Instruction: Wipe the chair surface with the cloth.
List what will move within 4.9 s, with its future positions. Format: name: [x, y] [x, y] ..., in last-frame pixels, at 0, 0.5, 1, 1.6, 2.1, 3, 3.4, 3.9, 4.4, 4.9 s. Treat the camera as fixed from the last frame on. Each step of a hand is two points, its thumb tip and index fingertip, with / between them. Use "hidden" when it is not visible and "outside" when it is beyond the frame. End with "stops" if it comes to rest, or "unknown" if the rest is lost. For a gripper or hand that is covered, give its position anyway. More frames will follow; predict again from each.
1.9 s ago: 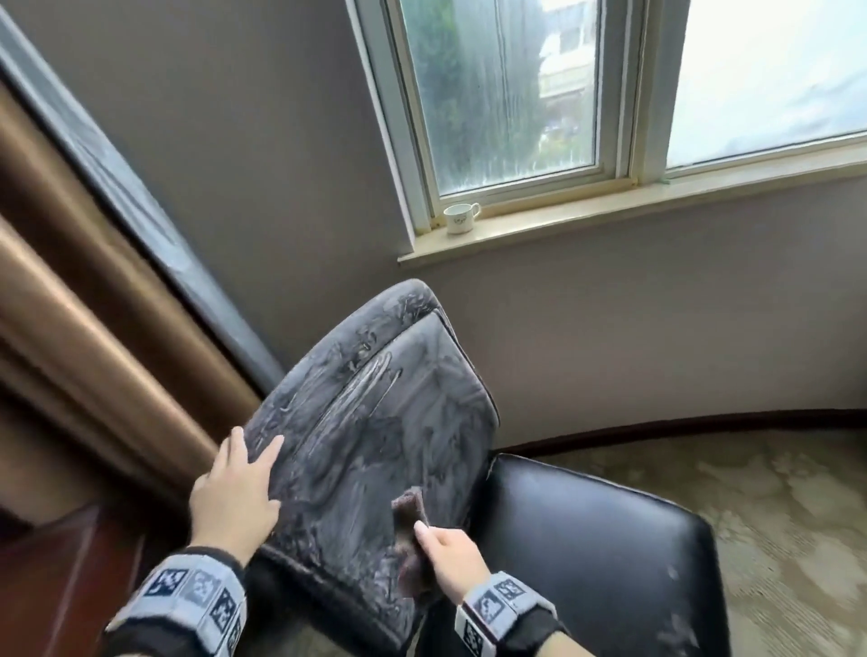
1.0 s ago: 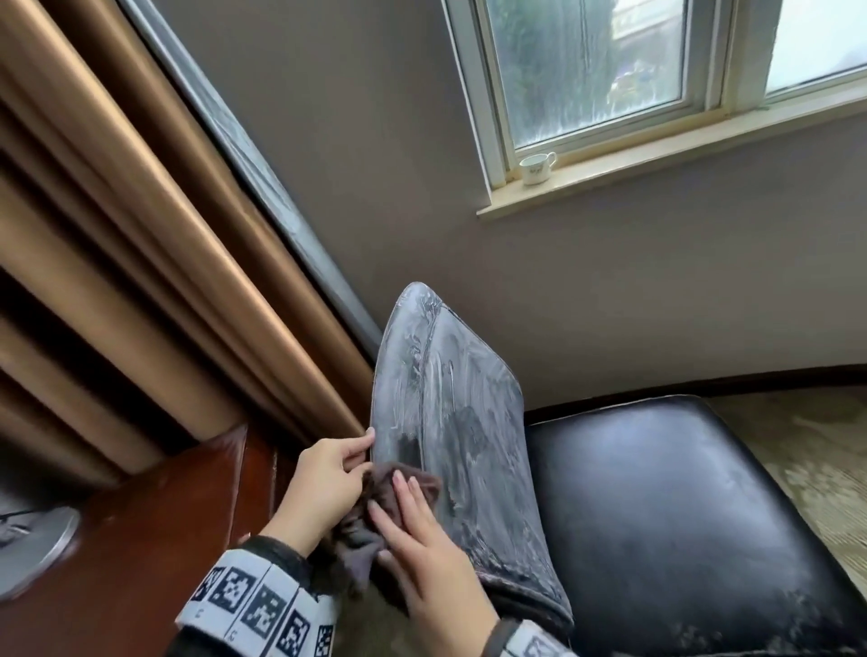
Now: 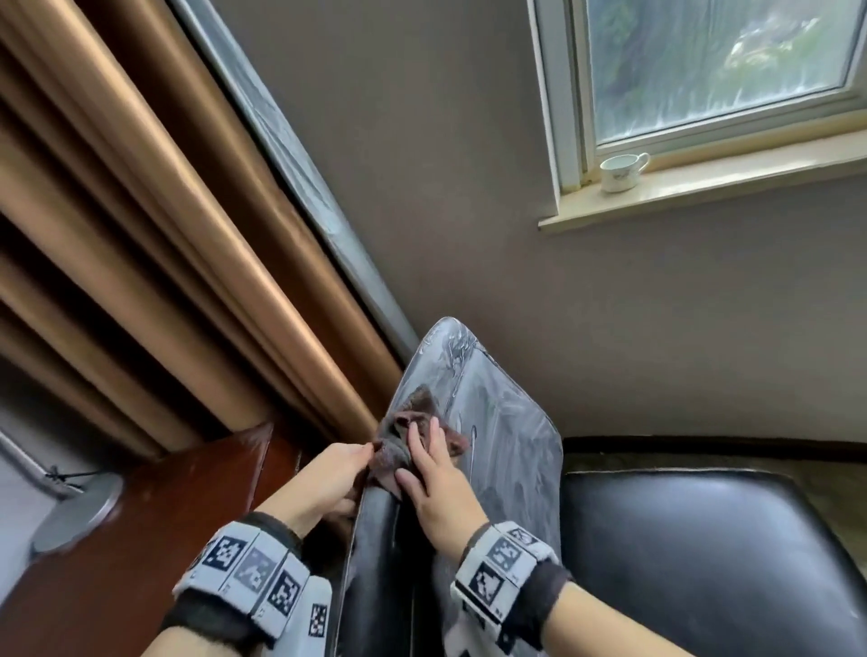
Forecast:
brown cleaning cloth: [410, 436] [403, 440] [418, 400] [428, 349] [438, 332] [437, 326] [392, 529] [375, 589] outside outside
black leather swivel chair: [542, 542] [529, 529] [532, 516] [528, 499] [536, 490] [531, 482] [542, 523] [552, 587] [563, 653] outside
left hand: [376, 444]/[391, 466] [374, 463]/[391, 460] [397, 452]/[412, 370] [406, 461]/[416, 379] [413, 461]/[408, 352] [414, 457]/[402, 355] [376, 442]/[388, 398] [384, 502]/[378, 444] [397, 609]/[367, 492] outside/[357, 590]
right hand: [396, 461]/[413, 412] [394, 462]/[408, 409] [407, 431]/[412, 388] [421, 377]/[427, 349] [433, 351]/[434, 330] [439, 337]/[438, 323] [397, 599]/[367, 563] [409, 618]/[376, 608] outside outside

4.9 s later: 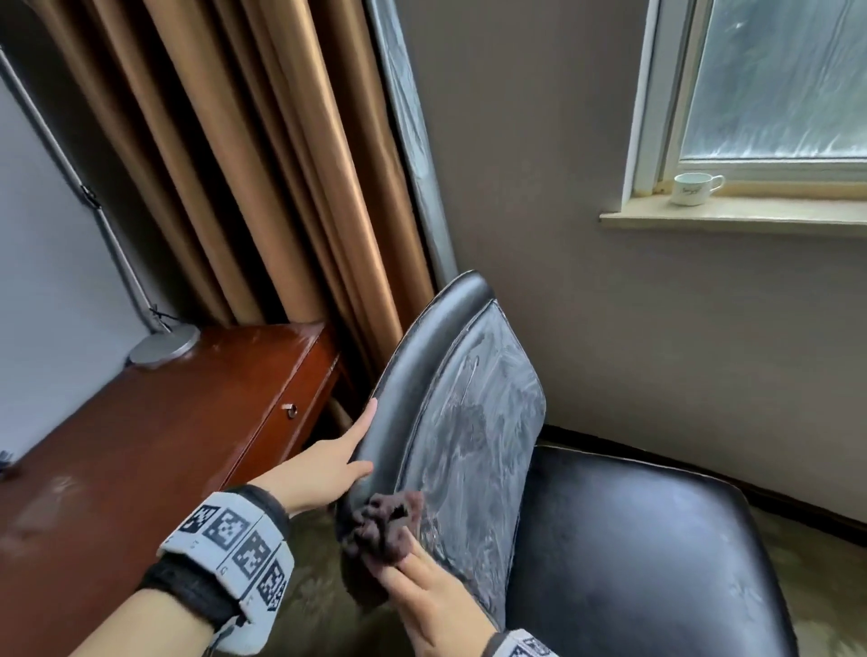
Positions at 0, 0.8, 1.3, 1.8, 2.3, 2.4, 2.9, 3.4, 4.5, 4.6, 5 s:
brown cleaning cloth: [378, 535] [446, 594] [390, 560] [403, 585] [432, 590] [448, 595] [470, 420] [454, 450] [472, 453] [474, 508] [474, 537]
black leather swivel chair: [515, 494] [503, 510] [485, 512] [490, 509] [505, 533] [506, 532] [493, 499] [489, 484] [501, 485] [501, 491] [505, 498]
left hand: [375, 457]/[379, 392] [352, 462]/[346, 419] [347, 484]/[349, 450] [345, 490]/[343, 453] [396, 545]/[395, 504] [388, 544]/[394, 509] [417, 514]/[399, 466] [416, 501]/[393, 446] [430, 461]/[406, 428] [437, 470]/[406, 433] [441, 484]/[413, 445]
right hand: [382, 577]/[358, 534] [475, 569]/[432, 571] [426, 577]/[403, 557] [441, 592]/[417, 574] [402, 597]/[389, 577] [355, 651]/[345, 592] [478, 418]/[466, 410] [463, 459]/[436, 433] [467, 482]/[455, 432] [461, 535]/[455, 497] [470, 549]/[466, 518]

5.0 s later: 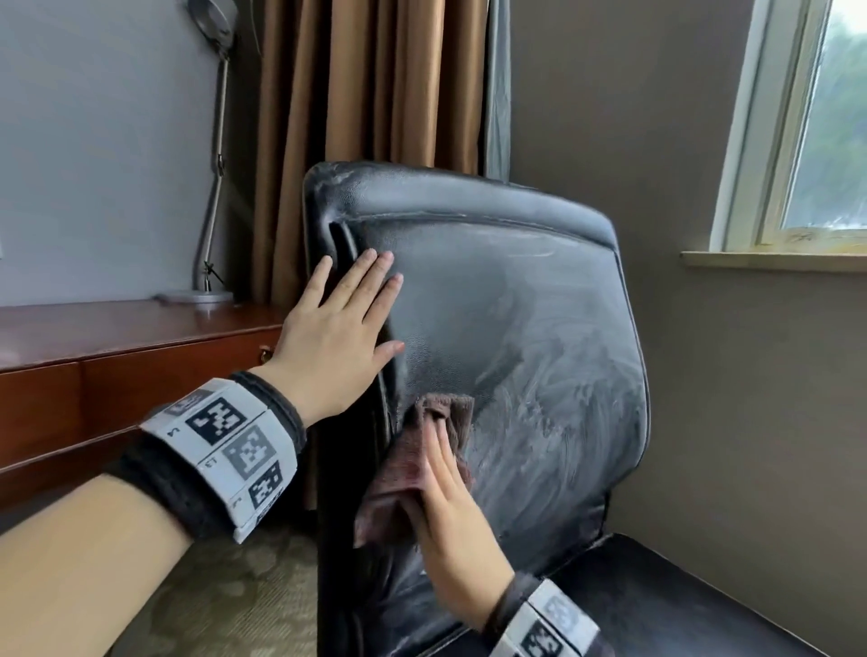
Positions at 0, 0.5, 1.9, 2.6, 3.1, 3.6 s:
brown cleaning cloth: [413, 461] [402, 470] hidden [424, 579] [403, 567] [491, 599]
black leather swivel chair: [488, 433] [488, 435] [493, 463] [482, 459] [488, 467] [492, 471]
left hand: [396, 342]/[379, 286] [390, 335]/[386, 285] [428, 393]/[404, 292] [420, 454]/[421, 384] [395, 413]/[418, 379] [411, 436]/[417, 382]
right hand: [400, 485]/[413, 415] [429, 515]/[380, 467] unknown

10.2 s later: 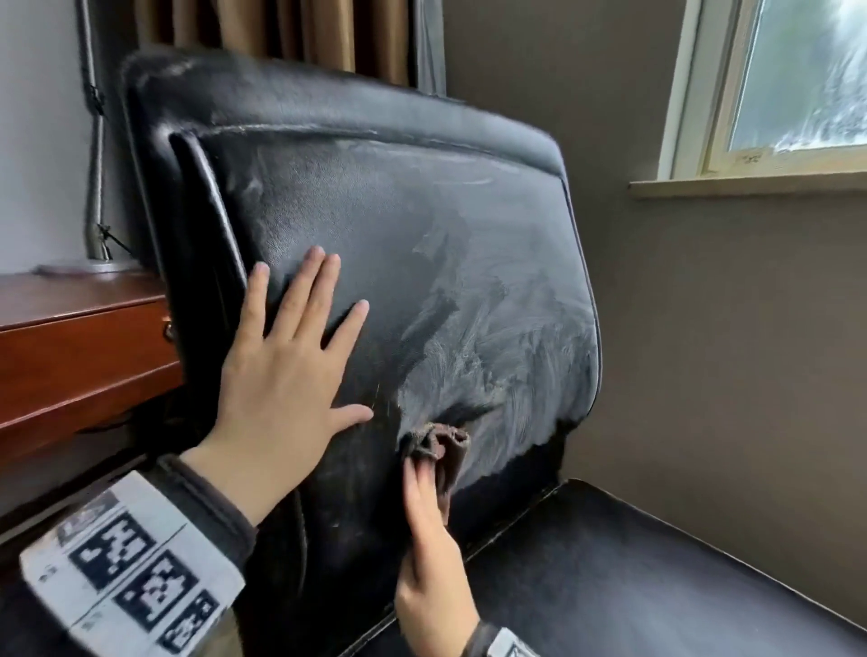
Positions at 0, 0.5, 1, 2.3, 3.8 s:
brown cleaning cloth: [439, 452] [416, 446] [452, 467] [458, 338] [462, 204]
black leather swivel chair: [413, 379] [402, 374] [399, 371] [397, 372] [402, 339]
left hand: [364, 420]/[353, 304] [365, 320]/[334, 204] [365, 326]/[335, 214] [367, 334]/[335, 228] [369, 323]/[355, 192]
right hand: [414, 550]/[408, 451] [370, 505]/[410, 431] [416, 454]/[441, 418] [442, 416]/[436, 334] [479, 288]/[449, 208]

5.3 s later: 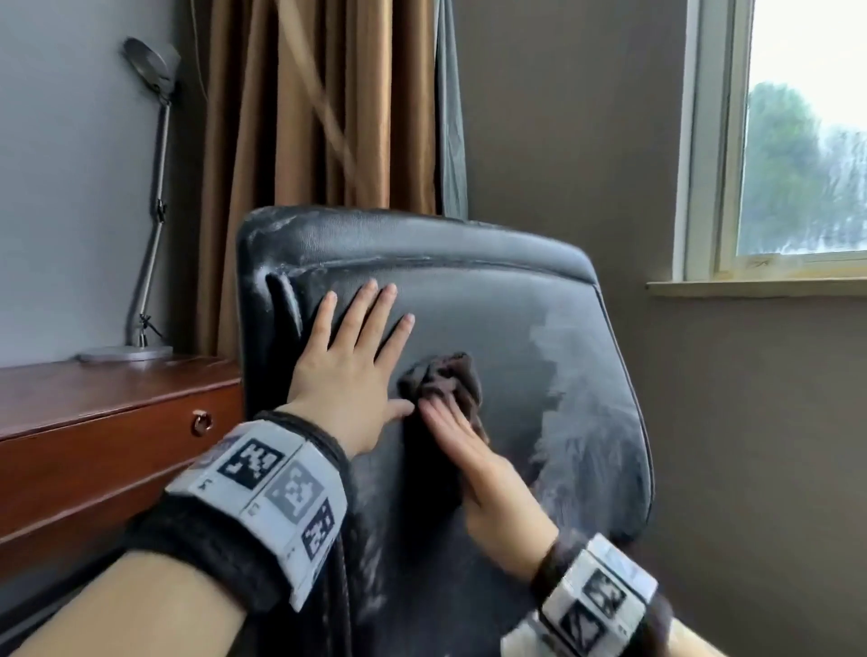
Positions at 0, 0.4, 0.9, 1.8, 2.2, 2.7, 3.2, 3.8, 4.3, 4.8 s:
brown cleaning cloth: [444, 387] [408, 474] [400, 483] [570, 443] [566, 443] [566, 479] [573, 575] [587, 563] [508, 342] [509, 290]
black leather swivel chair: [454, 454] [452, 459] [449, 460] [449, 464] [454, 472] [445, 455] [441, 456] [446, 469] [469, 383] [504, 263]
left hand: [417, 392]/[407, 299] [400, 370]/[408, 299] [400, 371]/[405, 299] [434, 537]/[430, 380] [441, 534]/[479, 449] [429, 532]/[490, 451] [451, 562]/[484, 457] [431, 556]/[482, 470] [412, 328]/[464, 263] [397, 245]/[458, 212]
right hand: [461, 463]/[415, 397] [397, 565]/[363, 501] [371, 557]/[327, 496] [562, 528]/[551, 430] [571, 519]/[559, 432] [552, 558]/[549, 464] [540, 590]/[565, 544] [541, 573]/[568, 537] [489, 393]/[499, 326] [474, 302]/[500, 275]

